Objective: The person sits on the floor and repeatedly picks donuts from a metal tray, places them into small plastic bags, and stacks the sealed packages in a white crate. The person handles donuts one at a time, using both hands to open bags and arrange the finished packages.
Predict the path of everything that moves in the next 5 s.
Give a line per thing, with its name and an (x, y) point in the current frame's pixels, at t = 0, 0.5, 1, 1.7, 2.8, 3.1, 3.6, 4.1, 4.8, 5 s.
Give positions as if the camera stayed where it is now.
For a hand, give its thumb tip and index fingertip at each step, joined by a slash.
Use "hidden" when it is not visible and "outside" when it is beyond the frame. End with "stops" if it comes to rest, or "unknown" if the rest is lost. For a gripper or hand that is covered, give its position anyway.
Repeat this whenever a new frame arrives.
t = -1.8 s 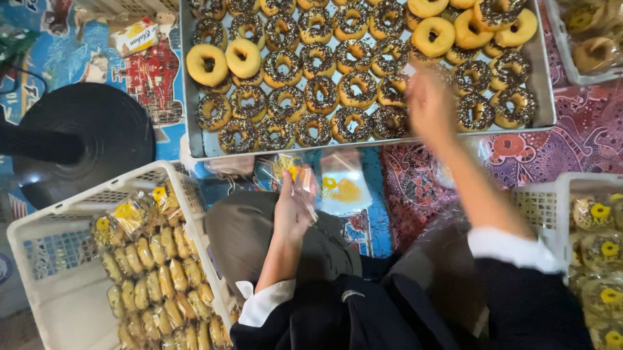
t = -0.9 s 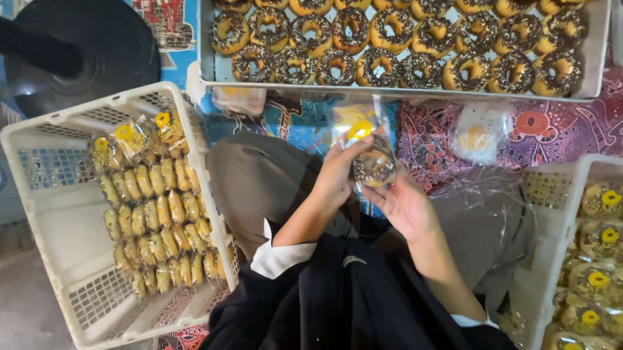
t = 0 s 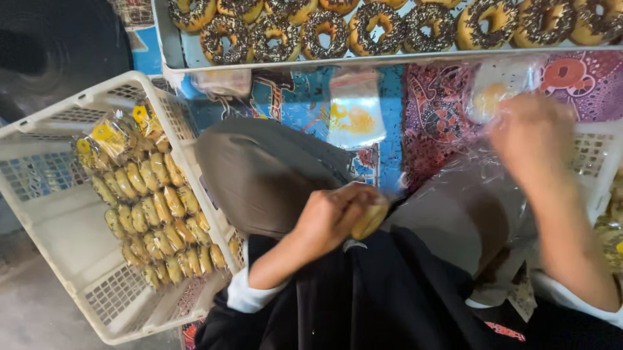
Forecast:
chocolate sprinkle donut: (370, 218) (349, 205) (278, 190) (434, 103) stops
chocolate sprinkle donut: outside outside outside outside outside (293, 63) (370, 158) (371, 121) (402, 247) (389, 253)
clear bag with yellow logo: (372, 214) (350, 203) (279, 191) (434, 103) stops
clear bag with yellow logo: (355, 110) (355, 110) (355, 110) (349, 110) (201, 121) (217, 101) (312, 122) (373, 141) (407, 256) (397, 261)
left hand: (361, 207)/(372, 204) (328, 168)/(344, 170) (267, 205)/(267, 204) (343, 116)/(346, 93) (177, 113)/(198, 96) (188, 91)/(213, 72) (331, 120)/(308, 77) (383, 137)/(387, 118) (398, 210)/(405, 199) (389, 208)/(402, 193)
right hand: (483, 128)/(491, 126) (357, 176)/(347, 170) (295, 194)/(296, 184) (349, 97)/(355, 87) outside (319, 54)/(295, 50) (390, 156)/(380, 126) (400, 148)/(428, 110) (426, 200)/(434, 202) (454, 201)/(451, 188)

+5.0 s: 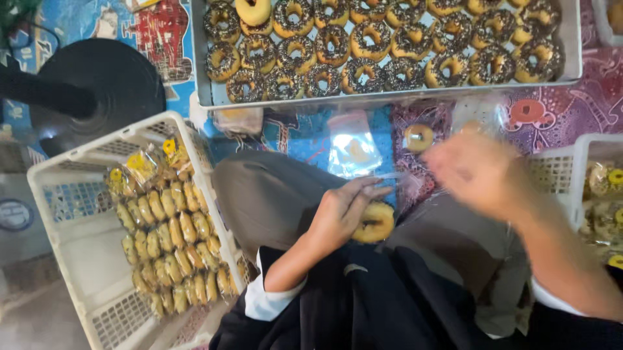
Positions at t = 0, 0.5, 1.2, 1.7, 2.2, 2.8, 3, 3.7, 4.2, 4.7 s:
chocolate sprinkle donut: (372, 222) (322, 202) (275, 184) (411, 123) (421, 126) stops
chocolate sprinkle donut: (371, 40) (371, 40) (371, 40) (371, 40) (371, 40) (380, 28) (386, 19) (355, 137) (344, 128) (380, 209)
clear bag with yellow logo: (375, 214) (321, 197) (274, 183) (411, 123) (421, 126) stops
clear bag with yellow logo: (353, 144) (353, 144) (353, 144) (353, 144) (345, 135) (266, 122) (277, 111) (324, 122) (342, 137) (372, 205)
left hand: (371, 184)/(382, 173) (381, 221)/(390, 216) (262, 199)/(263, 198) (336, 149)/(318, 122) (334, 140)/(311, 105) (255, 121)/(274, 107) (258, 110)/(279, 95) (327, 125)/(319, 107) (344, 137)/(339, 115) (370, 187)/(373, 183)
right hand: (421, 167)/(417, 156) (398, 197)/(383, 184) (290, 181)/(291, 184) (410, 118)/(414, 103) (340, 134)/(344, 133) (381, 51)/outside (374, 43)/outside (353, 156)/(415, 106) (370, 149)/(416, 115) (385, 183)/(378, 167)

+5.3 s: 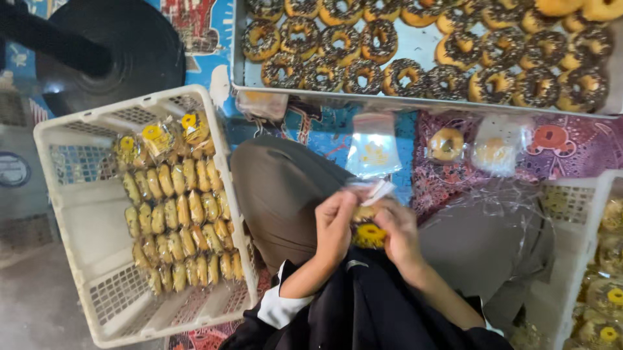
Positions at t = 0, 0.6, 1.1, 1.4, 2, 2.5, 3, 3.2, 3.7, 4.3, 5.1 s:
chocolate sprinkle donut: (368, 226) (309, 210) (457, 140) stops
chocolate sprinkle donut: (423, 8) (423, 8) (423, 8) (423, 8) (423, 8) (371, 139) (371, 140) (395, 174) (384, 235) (364, 210) (347, 188)
clear bag with yellow logo: (368, 216) (309, 210) (457, 140) stops
clear bag with yellow logo: (374, 145) (374, 145) (374, 145) (374, 152) (321, 140) (355, 126) (376, 145) (397, 173) (395, 229) (399, 251) (347, 187)
left hand: (355, 187)/(370, 189) (296, 222)/(291, 209) (368, 155)/(358, 119) (364, 156)/(354, 117) (295, 123)/(320, 114) (313, 117)/(339, 103) (374, 138)/(371, 129) (393, 165)/(391, 146) (390, 218)/(395, 211) (382, 246)/(398, 238) (332, 205)/(329, 195)
right hand: (382, 202)/(370, 187) (324, 208)/(324, 193) (412, 135)/(413, 121) (362, 137)/(364, 132) (415, 29)/outside (374, 170)/(440, 114) (403, 175)/(425, 154) (414, 153)/(416, 152) (454, 194)/(455, 187) (393, 258)/(381, 237) (360, 194)/(361, 183)

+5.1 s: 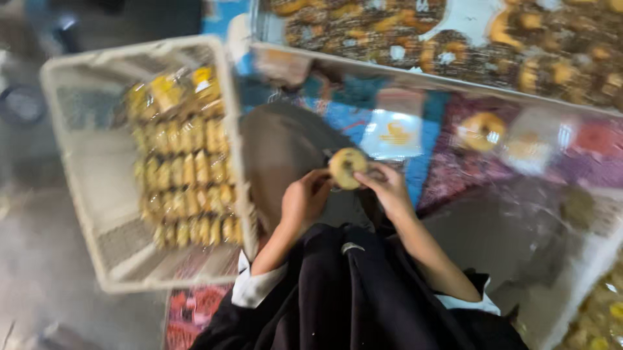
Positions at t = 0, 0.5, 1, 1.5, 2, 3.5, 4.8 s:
chocolate sprinkle donut: hidden hidden (458, 119) (384, 190) (355, 176) hidden hidden
chocolate sprinkle donut: hidden hidden (438, 122) (366, 202) (335, 178) hidden hidden
chocolate sprinkle donut: (482, 131) (455, 131) (426, 131) (345, 229) (180, 153) hidden hidden
chocolate sprinkle donut: (348, 168) (478, 137) (405, 136) (344, 233) (180, 149) hidden hidden
chocolate sprinkle donut: (421, 10) (421, 10) (421, 10) (421, 10) (421, 10) (421, 10) (427, 28)
clear bag with yellow logo: hidden hidden (458, 119) (384, 190) (355, 176) hidden hidden
clear bag with yellow logo: hidden hidden (438, 122) (366, 202) (335, 178) hidden hidden
clear bag with yellow logo: (482, 131) (455, 131) (426, 131) (345, 229) (180, 153) hidden hidden
clear bag with yellow logo: (348, 168) (486, 136) (409, 137) (336, 238) (177, 150) hidden hidden
clear bag with yellow logo: (394, 126) (394, 126) (394, 126) (394, 126) (394, 126) (394, 126) (322, 103)
left hand: (330, 185)/(328, 175) (465, 129)/(465, 125) (391, 150)/(406, 132) (320, 240)/(336, 211) (175, 158)/(173, 158) (358, 139)/(356, 125) (288, 90)/(317, 75)
right hand: (361, 176)/(362, 165) (499, 141)/(496, 129) (462, 130)/(427, 118) (388, 193)/(352, 175) (362, 188)/(326, 157) (423, 143)/(422, 126) (401, 36)/outside

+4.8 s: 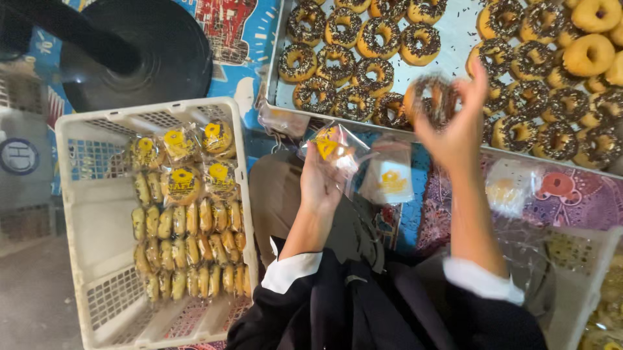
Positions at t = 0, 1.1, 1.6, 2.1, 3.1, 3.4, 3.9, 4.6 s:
chocolate sprinkle donut: (431, 100) hidden (398, 275) (355, 268) (155, 195) (111, 154) (143, 141) (144, 148)
clear bag with yellow logo: (336, 154) hidden (405, 267) (357, 265) (151, 198) (109, 155) (142, 141) (144, 148)
left hand: (309, 142)/(335, 131) (432, 248)/(434, 242) (408, 258)/(412, 252) (339, 233)/(353, 228) (149, 201)/(150, 185) (123, 152)/(113, 144) (153, 133)/(100, 117) (375, 179)/(370, 150)
right hand: (412, 107)/(473, 60) (464, 238)/(464, 231) (448, 236)/(452, 234) (360, 243)/(357, 240) (290, 251)/(287, 220) (348, 226)/(350, 204) (365, 221)/(367, 205) (393, 184)/(416, 166)

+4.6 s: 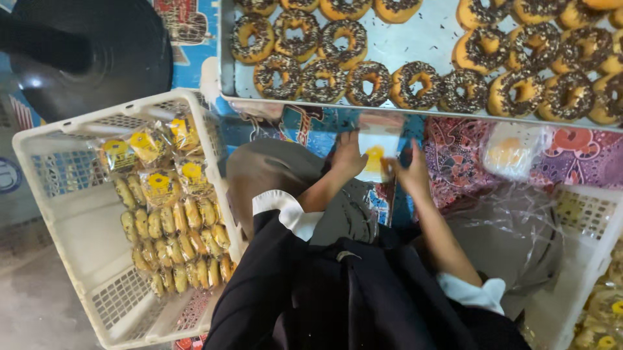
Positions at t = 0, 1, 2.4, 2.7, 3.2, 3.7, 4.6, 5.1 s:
chocolate sprinkle donut: (397, 6) (397, 6) (404, 216) (412, 285) (401, 275) (303, 259) (395, 162) (441, 152)
clear bag with yellow logo: (378, 151) (309, 151) (411, 228) (424, 297) (409, 274) (304, 263) (395, 162) (441, 152)
left hand: (367, 158)/(358, 128) (284, 138)/(309, 130) (405, 215)/(414, 206) (422, 280)/(426, 276) (409, 264)/(421, 251) (284, 260)/(276, 257) (343, 218)/(333, 192) (367, 178)/(359, 131)
right hand: (387, 161)/(410, 139) (372, 135)/(374, 115) (444, 215)/(442, 204) (484, 254)/(482, 245) (408, 260)/(397, 242) (319, 267)/(324, 261) (399, 170)/(412, 159) (362, 152)/(365, 141)

